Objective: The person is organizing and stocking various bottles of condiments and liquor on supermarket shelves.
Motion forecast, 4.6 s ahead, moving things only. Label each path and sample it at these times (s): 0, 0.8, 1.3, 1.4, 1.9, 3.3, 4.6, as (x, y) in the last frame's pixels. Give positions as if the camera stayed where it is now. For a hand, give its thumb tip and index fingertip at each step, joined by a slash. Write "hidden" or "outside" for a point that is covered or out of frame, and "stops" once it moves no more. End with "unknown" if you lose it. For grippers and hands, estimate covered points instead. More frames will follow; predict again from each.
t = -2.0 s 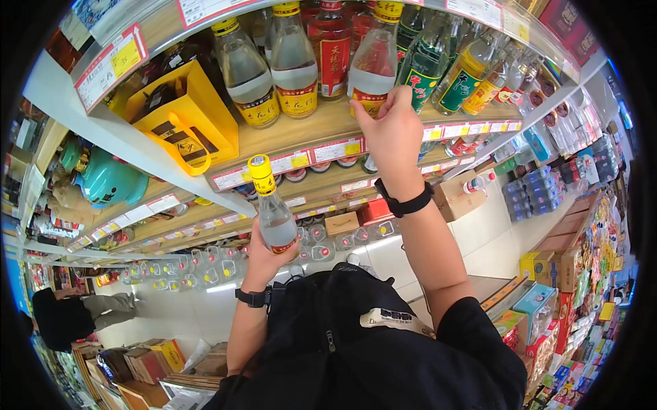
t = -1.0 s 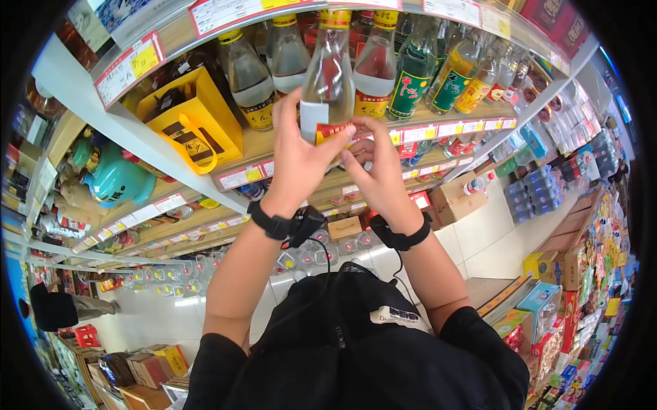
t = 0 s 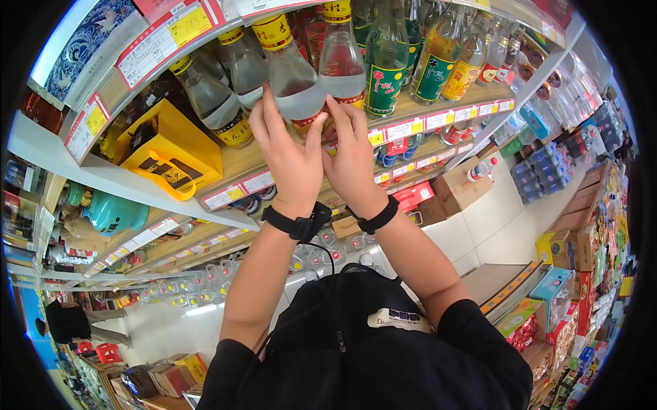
glass liquor bottle with green label: (386, 64) (386, 64) (391, 63) (388, 63) (396, 61) (401, 78) (401, 78)
left hand: (322, 117)/(267, 86) (329, 115)/(282, 86) (373, 123)/(386, 92) (371, 124)/(382, 92) (371, 117)/(380, 87) (330, 289)/(327, 291) (433, 245)/(427, 242)
right hand: (318, 144)/(330, 97) (331, 148)/(339, 109) (384, 105)/(419, 74) (384, 106)/(417, 73) (391, 104)/(423, 73) (471, 291)/(469, 291) (515, 205)/(512, 207)

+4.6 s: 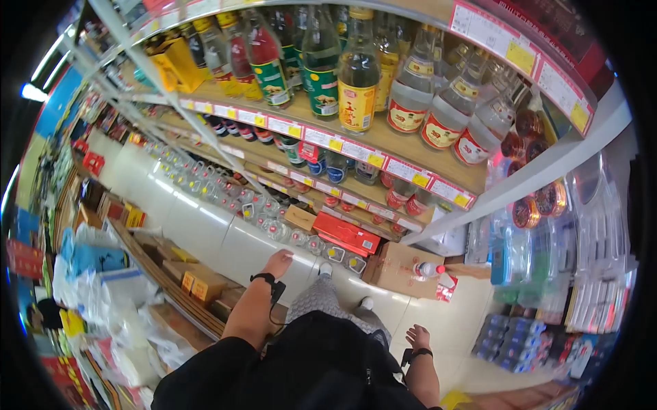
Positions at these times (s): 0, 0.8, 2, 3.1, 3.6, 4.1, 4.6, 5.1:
left hand: (291, 260)/(291, 254) (224, 301)/(227, 301) (153, 247)/(157, 250) (110, 197)/(113, 198) (106, 179)/(109, 181) (98, 174)/(99, 176) (97, 162)/(98, 164) (106, 132)/(109, 135)
right hand: (416, 327)/(414, 327) (368, 303)/(369, 303) (191, 171)/(195, 173) (158, 113)/(160, 113) (147, 114)/(150, 114) (115, 113)/(117, 112) (113, 92)/(115, 88) (114, 85)/(115, 83)

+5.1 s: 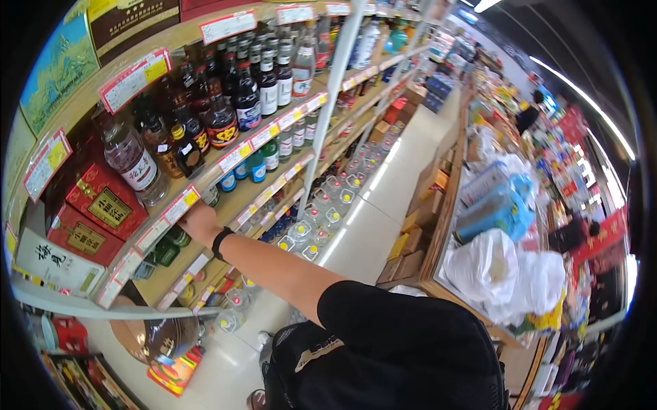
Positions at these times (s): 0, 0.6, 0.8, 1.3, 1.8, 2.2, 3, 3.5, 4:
left hand: (239, 373)/(244, 369) (189, 351)/(189, 347) (186, 327)/(185, 322) (159, 292)/(147, 280) (159, 262)/(140, 252) (153, 264)/(140, 261) (210, 327)/(210, 325) (202, 223)/(173, 213) (192, 217)/(183, 213)
right hand: (177, 216)/(178, 204) (214, 238)/(220, 227) (270, 270)/(270, 267) (368, 314)/(367, 316) (363, 314)/(360, 316) (360, 310)/(357, 311) (358, 289)/(355, 290) (298, 212)/(295, 210) (192, 185)/(191, 175)

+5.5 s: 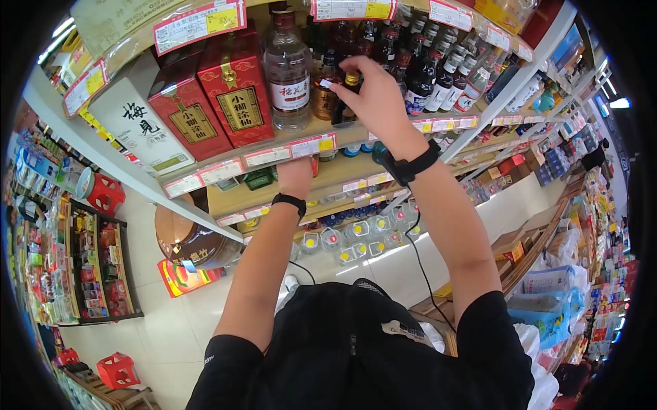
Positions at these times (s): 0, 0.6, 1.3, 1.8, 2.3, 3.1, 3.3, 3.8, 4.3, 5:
left hand: (310, 157)/(303, 147) (315, 160)/(308, 154) (311, 160)/(309, 157) (307, 154)/(302, 150) (332, 174)/(329, 160) (312, 74)/(298, 31) (310, 68)/(300, 30) (378, 96)/(398, 74) (476, 140)/(480, 135) (471, 120)/(476, 117)
right hand: (336, 83)/(347, 63) (339, 97)/(355, 72) (348, 108)/(365, 67) (377, 69)/(394, 45) (394, 65)/(407, 37) (406, 79)/(420, 50) (405, 78)/(422, 49) (450, 112)/(468, 89) (523, 164)/(527, 156) (507, 108)/(512, 109)

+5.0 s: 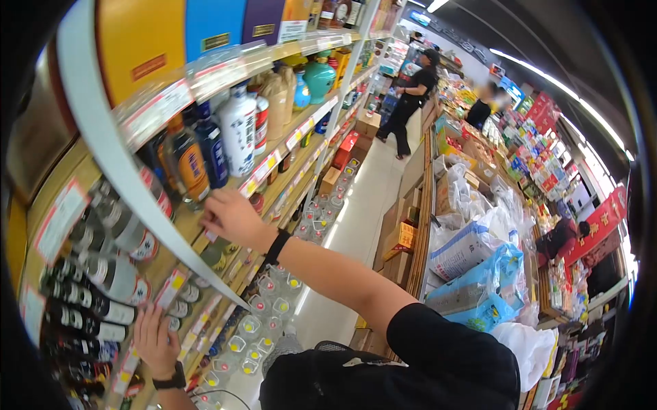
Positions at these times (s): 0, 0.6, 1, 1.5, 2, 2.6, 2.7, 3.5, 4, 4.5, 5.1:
left hand: (162, 330)/(164, 319) (262, 225)/(257, 203) (281, 205)/(270, 183) (272, 191)/(262, 177) (270, 184)/(264, 164) (355, 106)/(351, 91) (356, 93)/(351, 85) (340, 86)/(337, 92) (341, 88)/(340, 92) (338, 90)/(336, 93) (342, 88)/(340, 91)
right hand: (205, 224)/(214, 215) (282, 199)/(280, 194) (368, 181)/(366, 181) (391, 209)/(390, 212) (403, 189)/(403, 193) (395, 153)/(394, 155) (398, 155)/(398, 157) (398, 150)/(397, 152) (390, 140)/(389, 142) (363, 64)/(363, 62) (359, 65)/(358, 65)

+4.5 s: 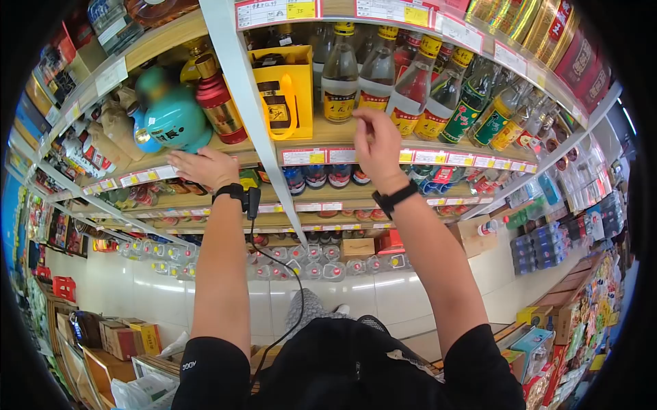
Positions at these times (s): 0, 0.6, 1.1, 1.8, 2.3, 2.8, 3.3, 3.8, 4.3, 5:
Absolut Vodka bottle: (111, 23) (111, 23) (111, 23) (111, 23) (111, 23) (111, 23) (111, 23) (111, 23) (113, 2) (98, 10)
left hand: (201, 146)/(174, 150) (198, 147)/(169, 150) (193, 145)/(162, 152) (90, 139)/(70, 141) (91, 132)/(79, 133) (93, 127)/(83, 128) (93, 128)/(82, 126) (58, 119)/(52, 106) (99, 14)/(98, 11) (81, 25)/(88, 18)
right hand: (359, 123)/(359, 115) (344, 119)/(344, 117) (344, 121)/(344, 119) (336, 117)/(331, 111) (337, 112)/(334, 108) (338, 114)/(338, 111) (334, 115)/(333, 113) (334, 111)/(335, 110) (336, 118)/(336, 119) (338, 116)/(337, 115)

